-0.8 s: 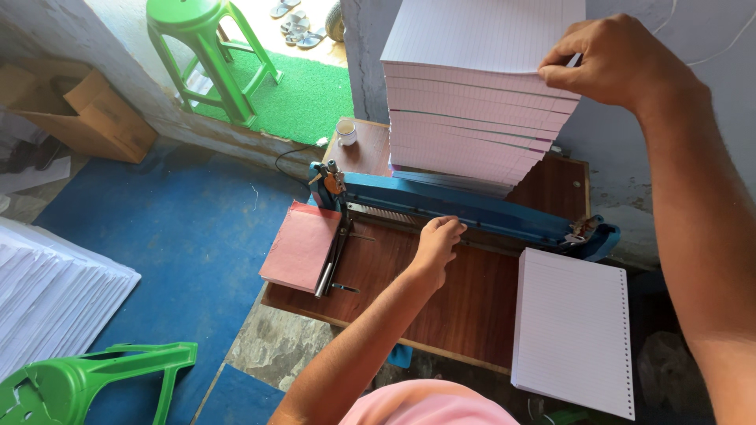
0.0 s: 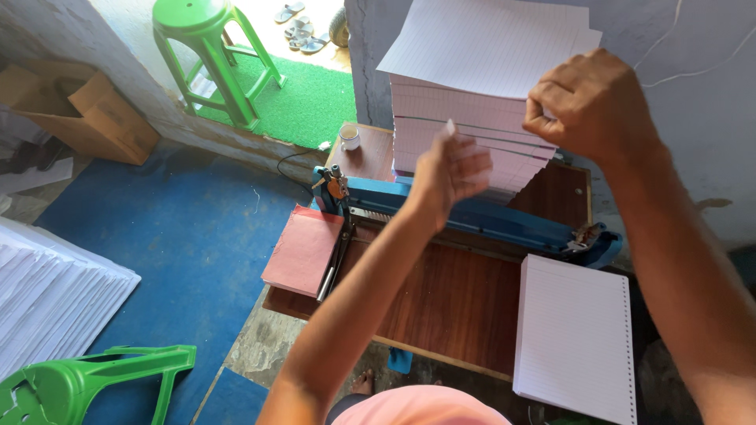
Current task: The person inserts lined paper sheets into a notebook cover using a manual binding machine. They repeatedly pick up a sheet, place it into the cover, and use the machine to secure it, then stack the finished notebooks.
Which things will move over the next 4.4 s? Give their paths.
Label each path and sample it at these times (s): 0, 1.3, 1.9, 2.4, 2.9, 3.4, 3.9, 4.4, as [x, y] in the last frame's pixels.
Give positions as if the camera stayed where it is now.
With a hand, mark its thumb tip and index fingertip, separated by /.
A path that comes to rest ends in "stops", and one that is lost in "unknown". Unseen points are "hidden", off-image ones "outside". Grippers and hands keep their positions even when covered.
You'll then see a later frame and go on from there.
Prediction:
thin bunch of lined paper sheets: [487, 42] [476, 151] [417, 283] [418, 271] [414, 266] [405, 264] stops
left hand: [450, 129]/[472, 144] [376, 178]/[385, 172] [360, 298]/[363, 296] [366, 282]/[372, 281] [364, 267]/[369, 268] [366, 274]/[369, 276] [371, 283]/[373, 283] [370, 288]/[375, 286]
right hand: [540, 92]/[542, 98] [530, 215]/[528, 201] [469, 318]/[464, 309] [465, 293]/[462, 296] [465, 296]/[468, 287] [457, 294]/[458, 284] [451, 292]/[459, 285] [449, 292]/[460, 284]

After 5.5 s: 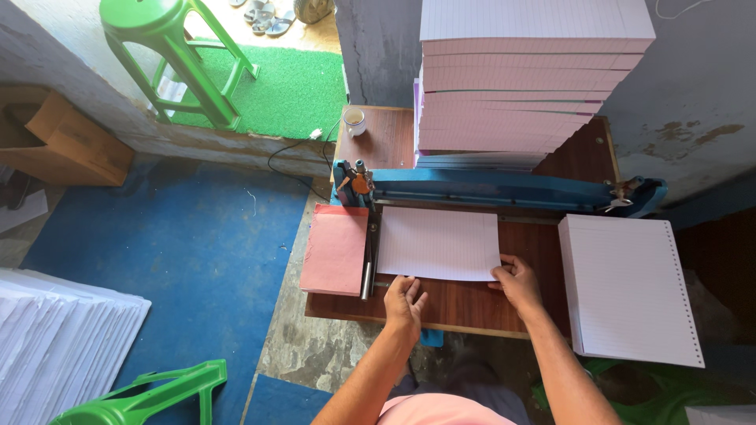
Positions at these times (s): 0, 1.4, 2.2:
thin bunch of lined paper sheets: [438, 243] [507, 230] [540, 265]
left hand: [408, 276]/[409, 273] [458, 251]/[472, 233] [498, 252]/[500, 247]
right hand: [492, 266]/[497, 254] [506, 253]/[503, 234] [591, 274]/[588, 273]

